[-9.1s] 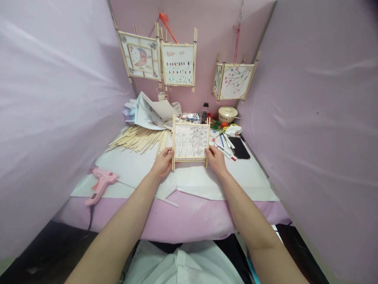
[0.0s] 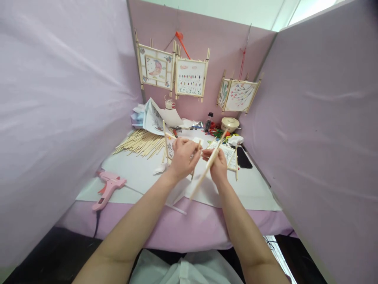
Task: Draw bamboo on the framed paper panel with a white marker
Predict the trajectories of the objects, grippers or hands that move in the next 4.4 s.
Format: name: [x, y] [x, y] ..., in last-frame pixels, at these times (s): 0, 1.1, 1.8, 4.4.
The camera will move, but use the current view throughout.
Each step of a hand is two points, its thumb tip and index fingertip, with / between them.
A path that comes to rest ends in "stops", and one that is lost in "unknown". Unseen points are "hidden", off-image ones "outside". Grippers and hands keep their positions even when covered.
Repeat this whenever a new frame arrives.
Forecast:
stick-framed panel with dark drawing and orange sun: [176, 153] [196, 155] [202, 147] hidden

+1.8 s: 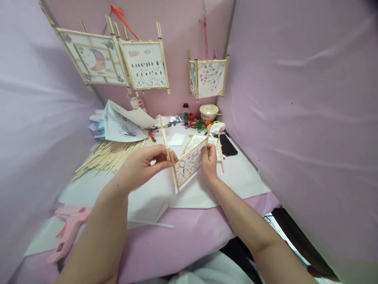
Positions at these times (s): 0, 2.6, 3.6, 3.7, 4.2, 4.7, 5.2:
stick-framed panel with blossom branches: [190, 165] hidden [195, 156] [194, 156] [191, 160] [189, 155] [176, 148]
stick-framed panel with dark drawing and orange sun: [168, 154] hidden [171, 148] [169, 144] [179, 147] [178, 146] [163, 140]
black smartphone: [227, 145] [227, 145] [227, 145] [227, 145] [227, 145] [227, 145] [218, 143]
right hand: [205, 147]/[203, 148] [186, 138]/[183, 138] [200, 155]/[197, 157] [200, 156]/[198, 158] [195, 156]/[195, 160] [206, 150]/[207, 140] [216, 150]/[223, 141]

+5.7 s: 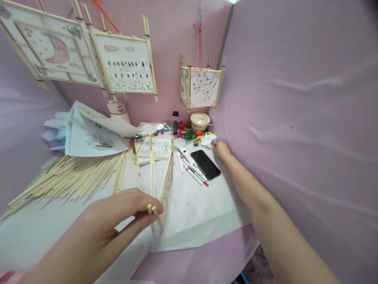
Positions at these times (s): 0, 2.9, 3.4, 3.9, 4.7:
stick-framed panel with blossom branches: [167, 183] [158, 198] [153, 206] [143, 188] [136, 182]
stick-framed panel with dark drawing and orange sun: [152, 175] [141, 194] [131, 188] [127, 188] [124, 193]
small black rubber band: hidden hidden [179, 199] [165, 196] [164, 192]
left hand: [154, 216]/[160, 214] [162, 197]/[163, 200] [163, 196]/[164, 204] [157, 202]/[161, 204] [165, 201]/[166, 196]

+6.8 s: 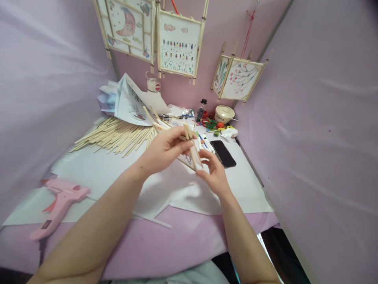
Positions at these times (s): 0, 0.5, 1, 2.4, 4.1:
stick-framed panel with blossom branches: [177, 138] [192, 136] [181, 153] [181, 162] [182, 163]
stick-framed panel with dark drawing and orange sun: [180, 150] [195, 147] [180, 170] [178, 182] [180, 181]
small black rubber band: [190, 139] [169, 121] [147, 148] [140, 166] [149, 157]
left hand: [193, 143]/[195, 142] [175, 123]/[175, 120] [152, 146]/[152, 146] [133, 163]/[148, 160] unknown
right hand: [197, 168]/[201, 151] [225, 156]/[226, 150] [209, 160]/[209, 154] [212, 167]/[213, 156] [215, 171]/[213, 167]

